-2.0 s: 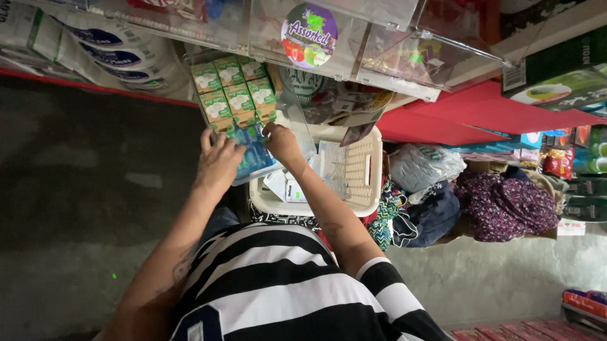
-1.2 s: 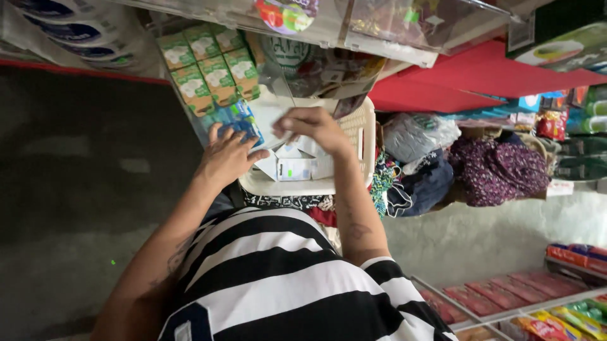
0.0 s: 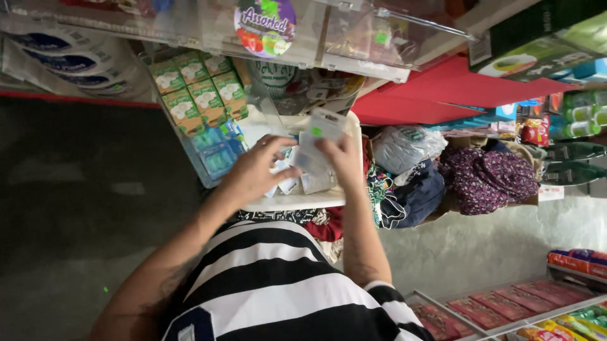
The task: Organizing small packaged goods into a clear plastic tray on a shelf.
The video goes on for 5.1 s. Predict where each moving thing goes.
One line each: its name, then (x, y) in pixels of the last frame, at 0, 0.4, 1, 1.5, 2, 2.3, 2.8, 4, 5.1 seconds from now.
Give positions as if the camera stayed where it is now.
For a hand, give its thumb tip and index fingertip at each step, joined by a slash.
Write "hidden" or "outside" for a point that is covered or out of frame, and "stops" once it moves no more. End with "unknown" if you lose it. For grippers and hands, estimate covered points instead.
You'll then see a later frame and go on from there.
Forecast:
blue pack of round white dental floss: (320, 142) (258, 111) (290, 145) (314, 175) stops
blue pack of green dental floss: hidden (279, 176) (279, 176) (276, 181) (274, 184) (308, 171) (240, 128) (231, 140) (237, 141)
left hand: (300, 174)/(295, 144) (254, 133)/(255, 131) (266, 151)/(270, 147) (269, 171)/(265, 150) (252, 159)/(253, 147) (250, 142)/(251, 133) (230, 113)/(234, 110) (229, 169)/(226, 173) (267, 212)/(271, 209)
right hand: (323, 143)/(319, 141) (271, 128)/(272, 120) (297, 170)/(295, 137) (266, 186)/(266, 171) (271, 178)/(273, 170) (316, 163)/(318, 153) (258, 130)/(265, 103) (237, 153)/(242, 132) (282, 170)/(284, 168)

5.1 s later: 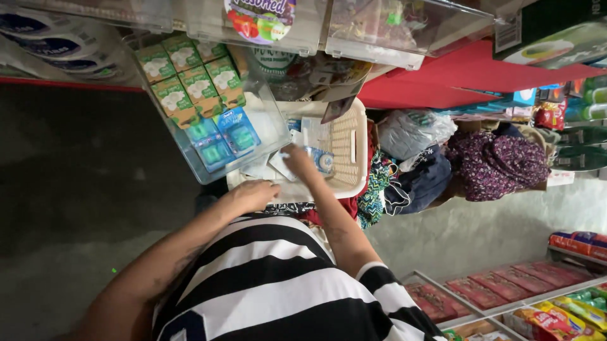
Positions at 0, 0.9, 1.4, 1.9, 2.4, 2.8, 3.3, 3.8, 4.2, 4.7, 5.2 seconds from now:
blue pack of round white dental floss: (283, 165) (317, 161) (313, 145) (261, 166) (254, 168) hidden hidden hidden hidden hidden hidden
blue floss pack with white back: hidden hidden hidden (298, 142) (284, 170) stops
blue pack of green dental floss: hidden hidden hidden hidden (297, 133) (309, 141) (300, 130) (236, 132) (244, 118) (243, 109) (243, 109)
left hand: (269, 198)/(273, 194) (296, 166)/(290, 150) (290, 140)/(289, 143) (272, 193)/(265, 189) (267, 194)/(263, 188) (282, 180)/(282, 169) (285, 131)/(280, 133) (239, 113)/(239, 125) (240, 150)/(241, 136) (234, 147)/(236, 136) (231, 150)/(235, 142)
right hand: (283, 155)/(285, 152) (342, 165)/(342, 155) (341, 150)/(348, 125) (308, 157)/(306, 153) (289, 154)/(286, 142) (335, 141)/(320, 141) (334, 118)/(318, 111) (253, 120)/(257, 106) (244, 120)/(253, 111) (249, 116)/(249, 107) (256, 117)/(251, 109)

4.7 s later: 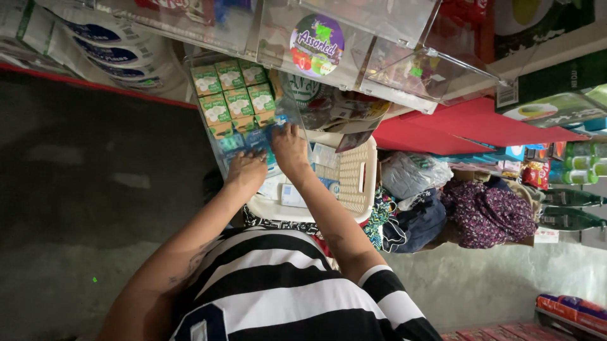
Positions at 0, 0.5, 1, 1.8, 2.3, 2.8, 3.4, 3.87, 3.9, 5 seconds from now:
blue pack of green dental floss: hidden hidden hidden hidden (268, 188) (271, 185) (341, 172) (271, 143) (269, 145) (242, 152)
left hand: (259, 168)/(262, 158) (256, 171)/(260, 164) (258, 168)/(262, 163) (278, 168)/(272, 161) (281, 218)/(280, 213) (282, 209)/(281, 202) (310, 168)/(312, 146) (270, 125)/(268, 119) (273, 129)/(269, 123) (226, 128)/(228, 121)
right hand: (278, 142)/(279, 134) (283, 143)/(280, 137) (283, 145)/(279, 137) (287, 148)/(286, 134) (283, 197)/(274, 186) (284, 193)/(280, 177) (389, 200)/(374, 187) (288, 147)/(289, 130) (280, 149)/(282, 131) (246, 156)/(251, 144)

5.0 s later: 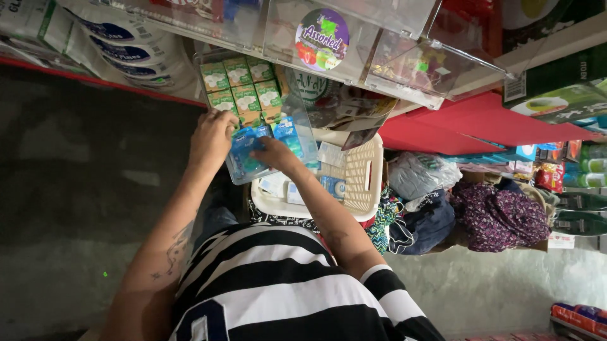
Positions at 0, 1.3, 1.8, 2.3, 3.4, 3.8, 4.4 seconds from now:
blue floss pack with white back: (295, 194) (295, 194) (295, 194) (295, 195) (322, 195) (333, 191) (333, 191)
blue pack of green dental floss: (247, 152) (236, 142) (247, 148) stops
blue pack of green dental floss: hidden hidden hidden hidden (277, 182) (271, 188) (348, 172)
left hand: (231, 128)/(233, 121) (240, 157)/(240, 150) (256, 162)/(253, 144) (265, 166)/(271, 159) (263, 163)/(258, 153) (249, 176)/(252, 161) (261, 164)/(260, 147)
right hand: (251, 155)/(256, 144) (251, 153)/(254, 138) (286, 150)/(281, 151) (294, 202)/(290, 185) (322, 188)/(315, 184) (275, 184)/(273, 181) (347, 179)/(353, 171)

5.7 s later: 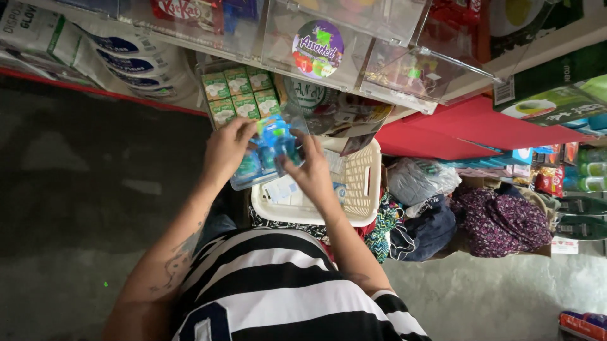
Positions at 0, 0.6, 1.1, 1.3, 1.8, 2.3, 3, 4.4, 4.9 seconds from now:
blue pack of green dental floss: (275, 140) (261, 149) (259, 152) (259, 154) (262, 150) stops
blue pack of green dental floss: hidden hidden hidden hidden hidden hidden (308, 157) (278, 141) (282, 138)
left hand: (254, 126)/(255, 124) (240, 165)/(239, 167) (241, 165)/(241, 164) (243, 165)/(242, 166) (277, 189)/(268, 175) (272, 192)/(266, 179) (302, 171)/(294, 135) (261, 174)/(259, 155) (259, 174)/(259, 154)
right hand: (282, 159)/(292, 132) (259, 162)/(268, 147) (259, 169)/(266, 147) (260, 167)/(267, 147) (327, 160)/(322, 166) (300, 172)/(294, 169) (305, 170)/(297, 156) (276, 154)/(284, 143) (281, 151)/(285, 145)

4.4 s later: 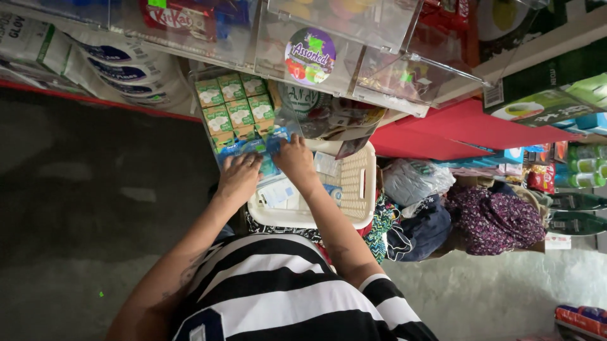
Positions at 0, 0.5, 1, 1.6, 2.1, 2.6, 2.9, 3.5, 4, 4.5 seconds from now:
blue pack of green dental floss: (278, 142) (281, 139) (281, 142) (293, 148) stops
blue floss pack with white back: hidden hidden hidden (304, 166) (316, 165) (336, 193) (339, 198) stops
blue pack of green dental floss: hidden hidden hidden hidden hidden (328, 190) (351, 151) (282, 137) (259, 145) (244, 161)
left hand: (261, 175)/(259, 157) (259, 175)/(259, 156) (262, 175)/(260, 156) (273, 190)/(264, 161) (273, 183)/(268, 156) (283, 181)/(283, 157) (297, 182)/(297, 150) (267, 148)/(269, 151) (247, 142)/(239, 137) (239, 156)/(234, 133)
right hand: (276, 155)/(283, 144) (280, 152)/(284, 145) (278, 152)/(283, 141) (290, 173)/(284, 170) (325, 176)/(317, 172) (323, 186)/(325, 180) (350, 163)/(357, 156) (307, 140)/(316, 126) (265, 152)/(273, 127) (246, 171)/(253, 142)

